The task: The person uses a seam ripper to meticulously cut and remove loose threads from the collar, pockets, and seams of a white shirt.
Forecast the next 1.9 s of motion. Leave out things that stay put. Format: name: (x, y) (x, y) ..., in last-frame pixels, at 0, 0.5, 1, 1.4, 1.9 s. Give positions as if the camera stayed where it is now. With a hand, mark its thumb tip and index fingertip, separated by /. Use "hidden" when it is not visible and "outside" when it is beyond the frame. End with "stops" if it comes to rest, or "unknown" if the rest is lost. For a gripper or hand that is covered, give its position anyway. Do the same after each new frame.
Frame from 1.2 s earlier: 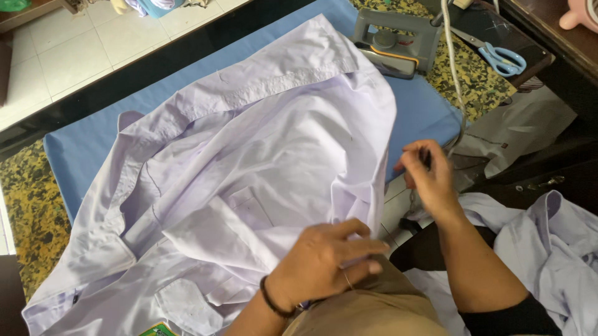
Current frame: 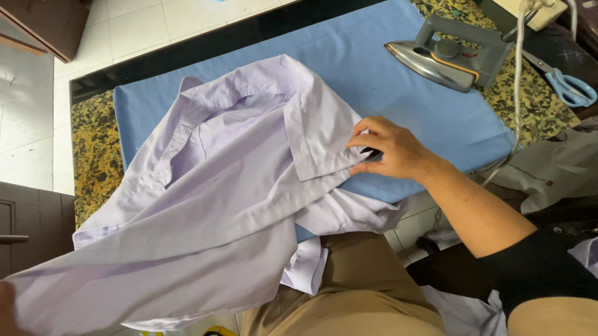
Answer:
white shirt: (220, 196) (242, 201) (230, 215) (232, 212) (236, 217)
small dark seam ripper: (370, 152) (500, 134) (475, 128) (370, 150) (406, 114)
right hand: (352, 169)/(353, 146) (492, 108)/(502, 112) (445, 118)/(441, 108) (344, 144)/(341, 128) (378, 112)/(375, 122)

